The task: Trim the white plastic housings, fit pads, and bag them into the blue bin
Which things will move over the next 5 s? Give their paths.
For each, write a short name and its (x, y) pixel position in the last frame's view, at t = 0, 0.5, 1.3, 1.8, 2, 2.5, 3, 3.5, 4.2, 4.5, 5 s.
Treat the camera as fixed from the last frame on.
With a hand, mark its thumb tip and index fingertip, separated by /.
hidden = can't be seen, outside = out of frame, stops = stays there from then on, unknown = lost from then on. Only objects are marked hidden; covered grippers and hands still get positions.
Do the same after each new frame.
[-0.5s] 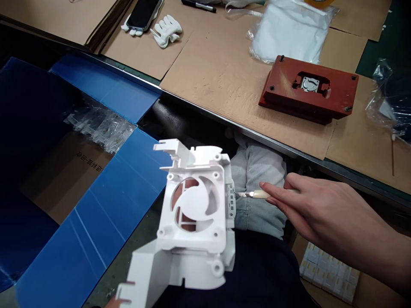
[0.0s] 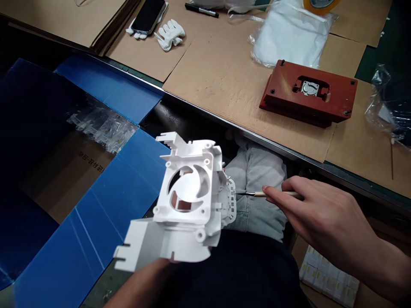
white plastic housing: hidden hidden (206, 183) (232, 195) (233, 197) (234, 199) (236, 200) (233, 191) (210, 170) (197, 166) (194, 165)
cream-handled utility knife: (266, 194) (270, 182) (283, 189) (253, 199) (249, 201) (253, 201) (255, 199) (254, 193) (279, 185) (270, 198) (268, 195)
right hand: (282, 201)/(267, 191) (283, 193)/(275, 179) (277, 194)/(270, 184) (256, 246)/(229, 224) (255, 261)/(225, 226) (257, 259)/(232, 225) (259, 258)/(236, 225) (255, 220)/(239, 203) (272, 188)/(273, 173) (252, 204)/(256, 182) (251, 199)/(256, 179)

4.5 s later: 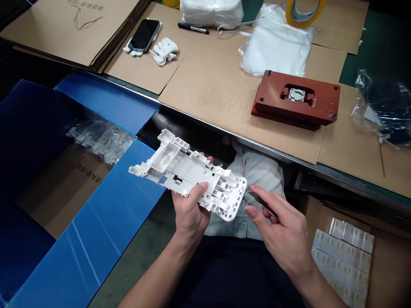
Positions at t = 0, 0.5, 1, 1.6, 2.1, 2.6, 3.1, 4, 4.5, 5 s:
white plastic housing: (191, 175) (188, 175) (187, 172) (187, 173) (185, 172) (177, 165) (195, 167) (234, 238) (235, 239) (240, 232)
cream-handled utility knife: (263, 204) (261, 200) (261, 198) (257, 200) (254, 201) (254, 212) (267, 196) (292, 179) (296, 179) (263, 188)
left hand: (209, 180)/(190, 156) (212, 181)/(183, 154) (212, 179)/(182, 150) (210, 178)/(180, 152) (210, 178)/(181, 152) (200, 171)/(167, 147) (205, 176)/(191, 149) (213, 182)/(259, 205) (214, 183)/(257, 207) (225, 184)/(255, 201)
right hand: (246, 210)/(250, 188) (245, 205)/(250, 185) (245, 202)/(250, 182) (243, 205)/(248, 187) (238, 211)/(246, 188) (245, 214)/(245, 199) (264, 200)/(266, 186) (265, 206)/(260, 183) (265, 206)/(265, 187) (254, 194)/(253, 192)

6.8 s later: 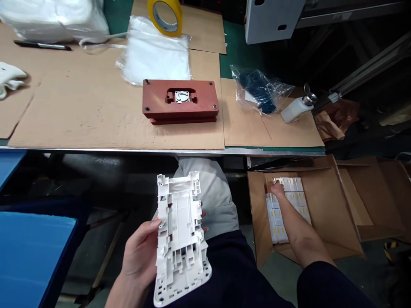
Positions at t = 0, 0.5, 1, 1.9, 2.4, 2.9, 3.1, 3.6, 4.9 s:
white plastic housing: (181, 233) (181, 229) (171, 225) (170, 222) (173, 229) (172, 215) (174, 211) (178, 210) (170, 210)
cream-handled utility knife: hidden hidden (283, 202) (198, 209) (204, 200) (194, 209) (194, 212) (194, 217) (187, 213)
metal plate with yellow strips: hidden hidden (277, 187) (182, 209) (177, 216) (172, 214) (173, 217) (177, 216) (169, 216)
left hand: (162, 223)/(189, 205) (159, 225)/(188, 200) (150, 226)/(172, 192) (167, 224)/(166, 195) (153, 232)/(169, 197) (177, 229)/(157, 195) (180, 223)/(160, 200) (180, 223)/(160, 197) (175, 220)/(152, 194)

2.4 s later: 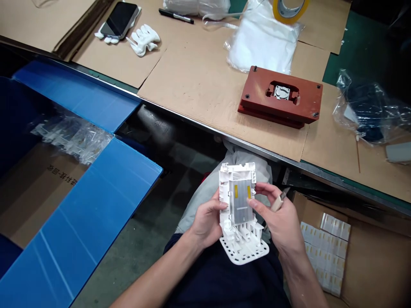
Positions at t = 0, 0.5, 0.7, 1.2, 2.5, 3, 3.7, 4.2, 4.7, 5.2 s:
white plastic housing: (240, 211) (239, 199) (241, 196) (243, 196) (236, 193) (236, 192) (210, 167) (227, 153) (248, 137) (274, 117)
cream-handled utility knife: (279, 201) (262, 204) (262, 206) (259, 210) (252, 203) (253, 203) (372, 151) (353, 170) (335, 188) (299, 198)
metal plate with yellow strips: (242, 201) (236, 197) (236, 200) (238, 200) (233, 197) (233, 196) (206, 172) hidden hidden hidden
strip of dark blue pads: hidden hidden hidden hidden hidden hidden hidden (359, 116) (342, 142) (296, 154)
left hand: (228, 207)/(236, 180) (245, 214)/(228, 174) (248, 210)/(230, 179) (242, 209)/(229, 177) (240, 204)/(225, 172) (239, 203)/(225, 174) (227, 181)/(206, 164) unknown
right hand: (251, 200)/(251, 186) (241, 201)/(240, 189) (241, 202)/(243, 190) (240, 204)/(241, 196) (235, 200)/(236, 189) (234, 198)/(235, 190) (359, 143)/(347, 144) (370, 121)/(374, 122) (351, 159)/(336, 164) (295, 176)/(288, 177)

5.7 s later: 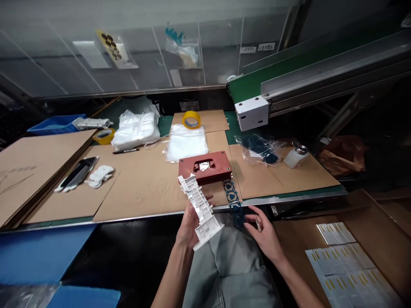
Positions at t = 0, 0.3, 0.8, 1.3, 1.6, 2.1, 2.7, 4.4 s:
white plastic housing: (200, 210) (194, 249) (188, 261) (190, 274) (193, 276) (193, 275) (194, 274) (205, 210)
cream-handled utility knife: (259, 225) (256, 219) (267, 246) (227, 270) (224, 272) (224, 269) (226, 269) (239, 210)
metal plate with yellow strips: hidden hidden (188, 258) hidden hidden hidden hidden (198, 215)
dark blue square pad: hidden hidden (249, 235) (198, 279) (195, 278) (196, 276) (198, 275) hidden
left hand: (194, 206)/(202, 195) (187, 238)/(189, 226) (191, 259)/(184, 252) (196, 275)/(187, 274) (200, 279)/(190, 279) (200, 277)/(191, 279) (200, 276)/(192, 277) (191, 250)/(184, 236)
right hand: (246, 223)/(248, 208) (246, 218)/(241, 211) (251, 239)/(251, 237) (205, 276)/(212, 252) (202, 275)/(210, 253) (203, 273)/(210, 252) (205, 271)/(212, 252) (223, 196)/(227, 179)

